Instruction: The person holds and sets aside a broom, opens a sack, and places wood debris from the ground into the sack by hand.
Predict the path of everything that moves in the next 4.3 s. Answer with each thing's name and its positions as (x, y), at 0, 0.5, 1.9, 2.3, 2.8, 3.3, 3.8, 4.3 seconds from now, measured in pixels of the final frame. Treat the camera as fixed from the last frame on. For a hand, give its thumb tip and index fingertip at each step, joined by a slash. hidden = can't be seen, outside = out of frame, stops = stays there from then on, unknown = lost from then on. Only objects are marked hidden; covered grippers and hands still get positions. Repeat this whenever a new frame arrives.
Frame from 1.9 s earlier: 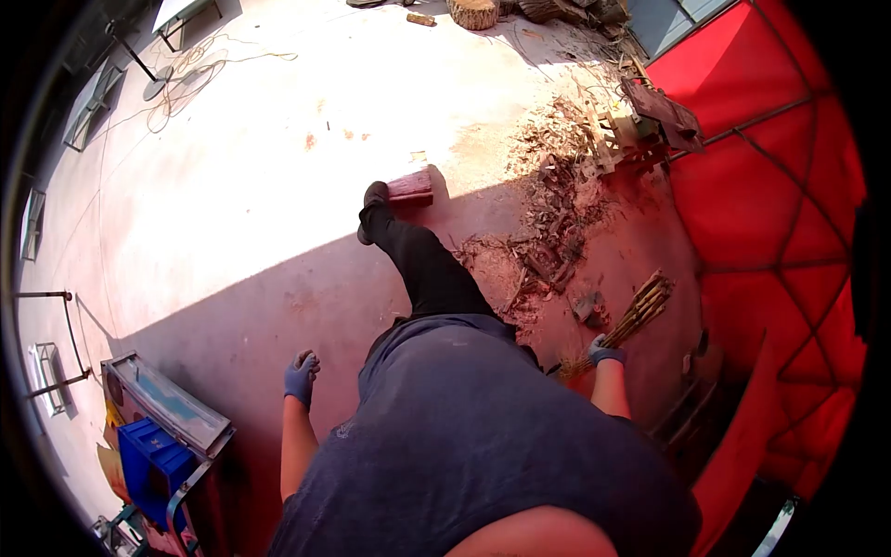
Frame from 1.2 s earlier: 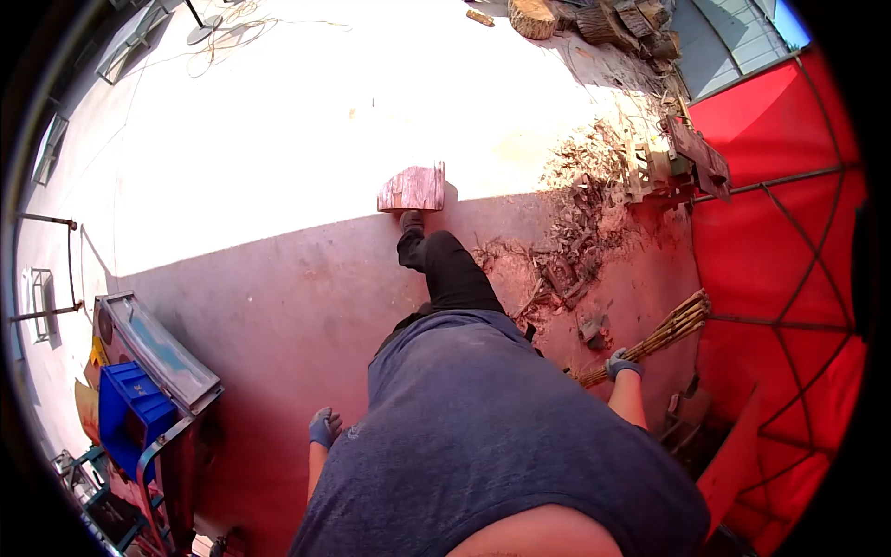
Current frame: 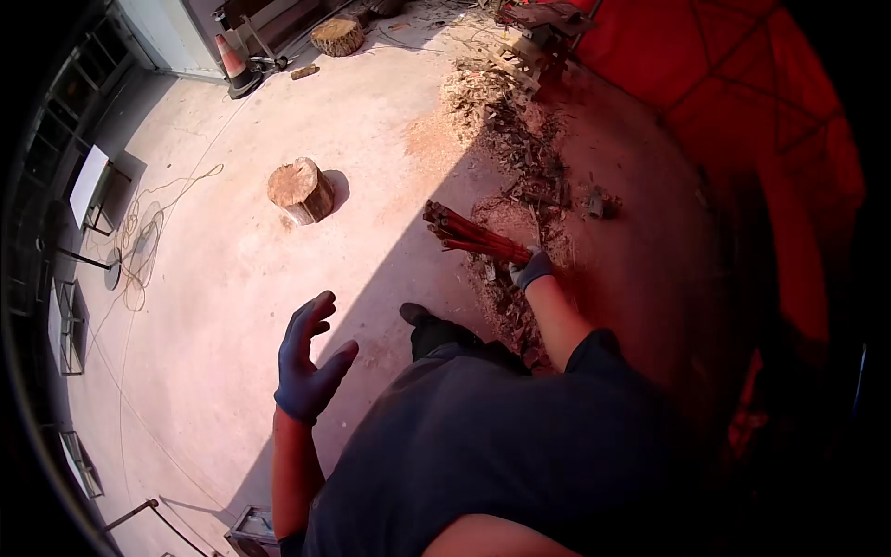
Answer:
long straw broom: (526, 260) (544, 415) (445, 318) (435, 251) (351, 270) (378, 199) (357, 274) (514, 307)
left hand: (357, 352)/(331, 299) (482, 515)/(496, 494) (268, 258)/(272, 264) (215, 272)/(213, 272) (137, 131)/(147, 112) (227, 285)/(222, 275) (123, 219)/(133, 210) (411, 194)/(417, 199)
right hand: (529, 246)/(529, 249) (534, 380)/(523, 385) (432, 315)/(430, 318) (429, 244)/(425, 248) (347, 264)/(340, 267) (389, 198)/(385, 205) (360, 270)/(351, 275) (531, 333)/(523, 330)

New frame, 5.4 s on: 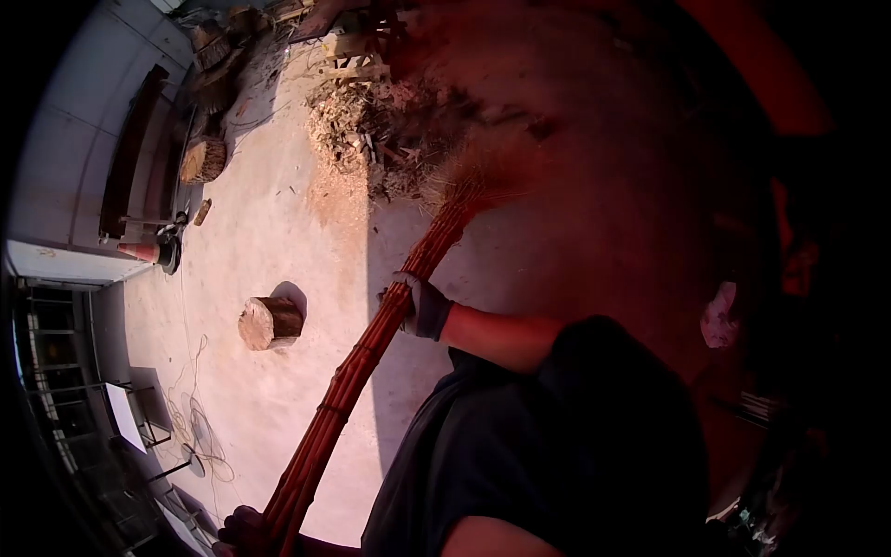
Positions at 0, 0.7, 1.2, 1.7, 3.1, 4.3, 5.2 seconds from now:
long straw broom: (404, 290) (599, 268) (542, 183) (675, 245) (687, 254) (541, 418) (354, 261)
left hand: (229, 556)/(233, 554) (497, 474)/(499, 460) (721, 421)/(701, 426) unknown
right hand: (396, 275)/(392, 285) (584, 248)/(571, 258) (492, 207)/(488, 219) (629, 275)/(638, 306) (697, 290)/(699, 285) (531, 434)/(536, 432) (348, 287)/(348, 290)

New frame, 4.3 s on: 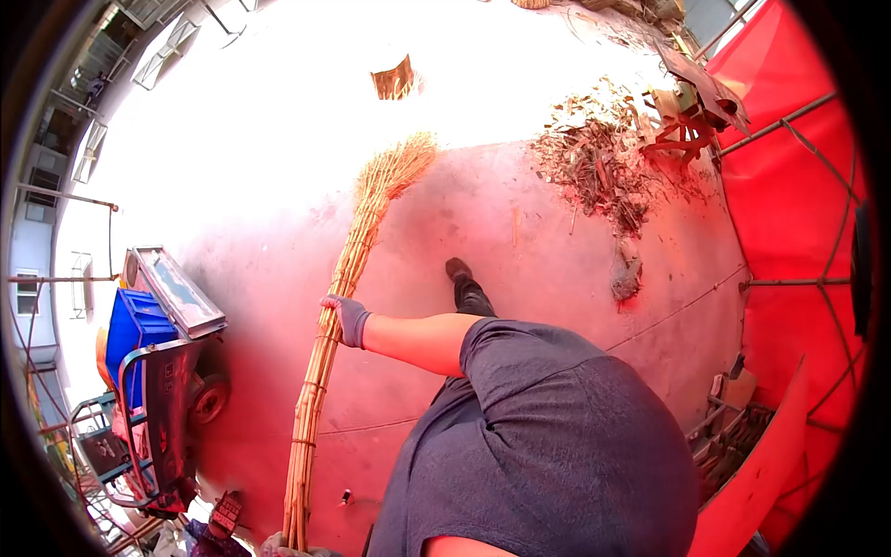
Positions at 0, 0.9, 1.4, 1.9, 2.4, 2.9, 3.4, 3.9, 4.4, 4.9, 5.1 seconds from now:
long straw broom: (341, 290) (473, 82) (519, 132) (462, 190) (468, 281) (419, 352) (315, 232) (341, 194) stops
left hand: (285, 541)/(289, 535) (332, 158)/(334, 178) (401, 171)/(395, 172) (205, 316)/(193, 308) (260, 453)/(232, 439) (262, 481)/(253, 462) (202, 378)/(193, 368) (314, 449)/(313, 445) (256, 477)/(257, 473) (124, 465)/(121, 463) (88, 449)/(84, 446)
right hand: (321, 300)/(324, 305) (444, 99)/(441, 100) (500, 146)/(495, 150) (422, 204)/(420, 208) (431, 287)/(429, 290) (430, 310)/(426, 318) (352, 181)/(345, 193) (376, 265)/(378, 267) (235, 315)/(238, 315) (177, 327)/(181, 329) (141, 320)/(145, 319)

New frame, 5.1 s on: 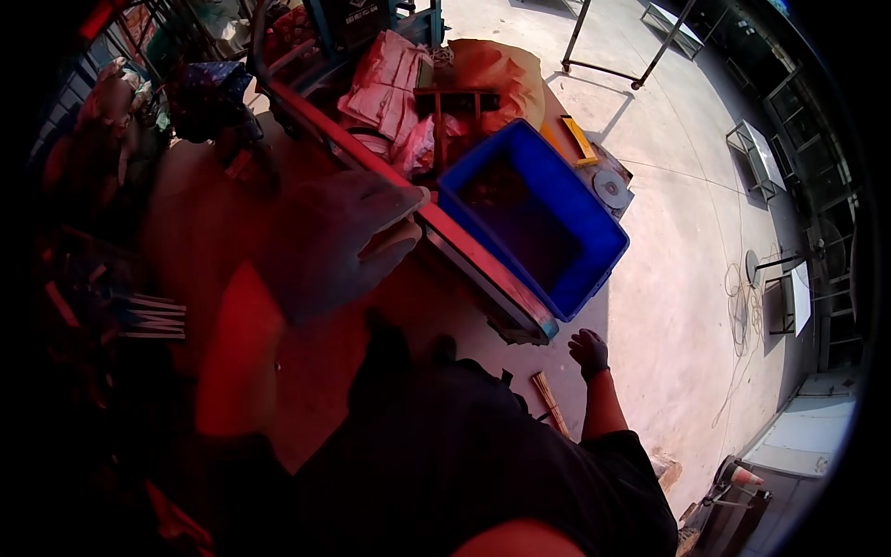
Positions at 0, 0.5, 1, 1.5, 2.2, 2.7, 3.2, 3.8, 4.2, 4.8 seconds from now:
white woven sack: (415, 148) (415, 148) (415, 148) (415, 148) (415, 148) (388, 105) (347, 37) outside (662, 454) outside
left hand: (408, 235)/(421, 198) (606, 172)/(641, 168) (511, 76)/(546, 81) (389, 138)/(393, 139) (416, 139)/(414, 141) (364, 70)/(371, 71) outside outside (736, 494)/(756, 491) outside
right hand: (585, 335)/(580, 331) (577, 382)/(576, 377) (566, 337)/(576, 340) (467, 203)/(483, 199) (472, 201)/(487, 196) (469, 204)/(487, 203) (475, 206)/(491, 203) (454, 346)/(470, 341) (412, 523)/(421, 520) outside/(349, 556)

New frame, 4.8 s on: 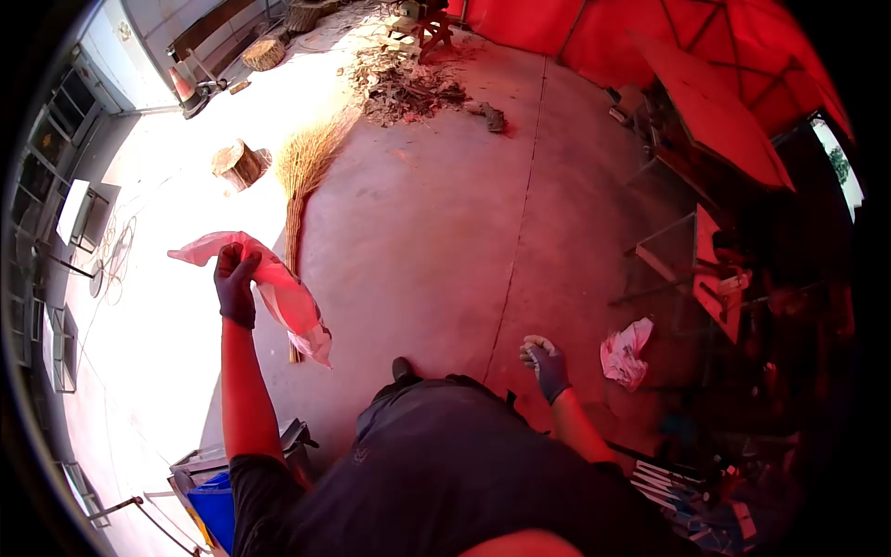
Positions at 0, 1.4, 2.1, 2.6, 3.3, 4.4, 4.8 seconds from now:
white woven sack: (278, 285) (452, 30) (402, 41) (393, 57) (395, 102) stops
left hand: (252, 258)/(244, 246) (452, 43)/(451, 52) (374, 80)/(373, 83) (393, 70)/(385, 74) (383, 111)/(380, 112) (382, 103)/(380, 103) (389, 107)/(384, 103)
right hand: (530, 345)/(526, 341) (466, 50)/(460, 49) (405, 39)/(407, 45) (398, 78)/(403, 85) (413, 89)/(416, 78) (418, 97)/(420, 90) (418, 91)/(411, 85)

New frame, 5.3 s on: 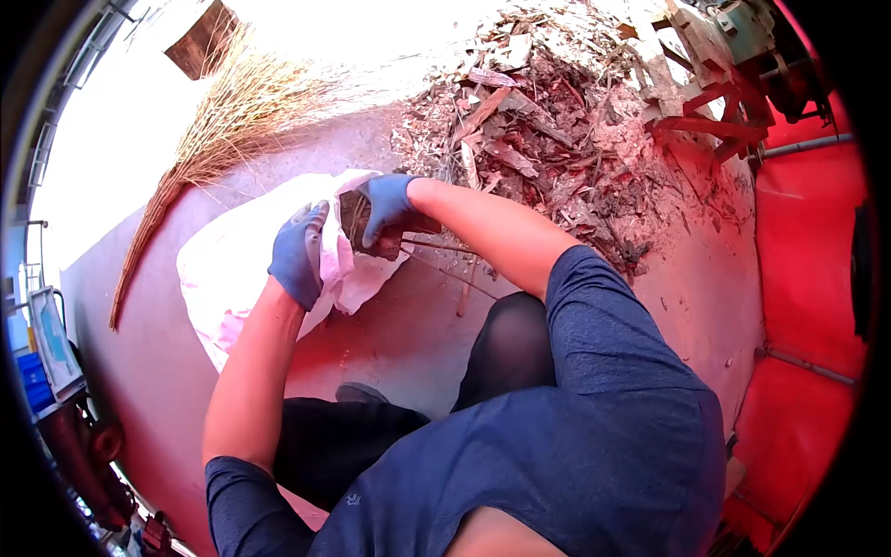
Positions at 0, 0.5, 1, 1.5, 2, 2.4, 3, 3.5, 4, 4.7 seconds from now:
white woven sack: (271, 265) (290, 228) (287, 236) (302, 228) (307, 226) (314, 223) (282, 240) (270, 260) (284, 259) (311, 251)
handful of wood scraps: hidden hidden (480, 140) (493, 140) (494, 147) (479, 173) (420, 224) (402, 246) hidden hidden
left hand: (331, 208)/(342, 208) (345, 224)/(340, 183) (329, 236)/(321, 198) (318, 238)/(314, 200) (321, 224)/(324, 198) (346, 206)/(344, 192) (317, 199)/(327, 190) (359, 230)/(359, 209) (367, 236)/(368, 204) (314, 202)/(324, 183)
right hand: (374, 242)/(371, 220) (332, 243)/(320, 231) (485, 181)/(492, 114) (501, 174)/(504, 125) (497, 173)/(517, 121) (481, 216)/(512, 160) (484, 260)/(453, 201) (367, 250)/(341, 233) (334, 257)/(318, 244) (454, 243)/(447, 224)

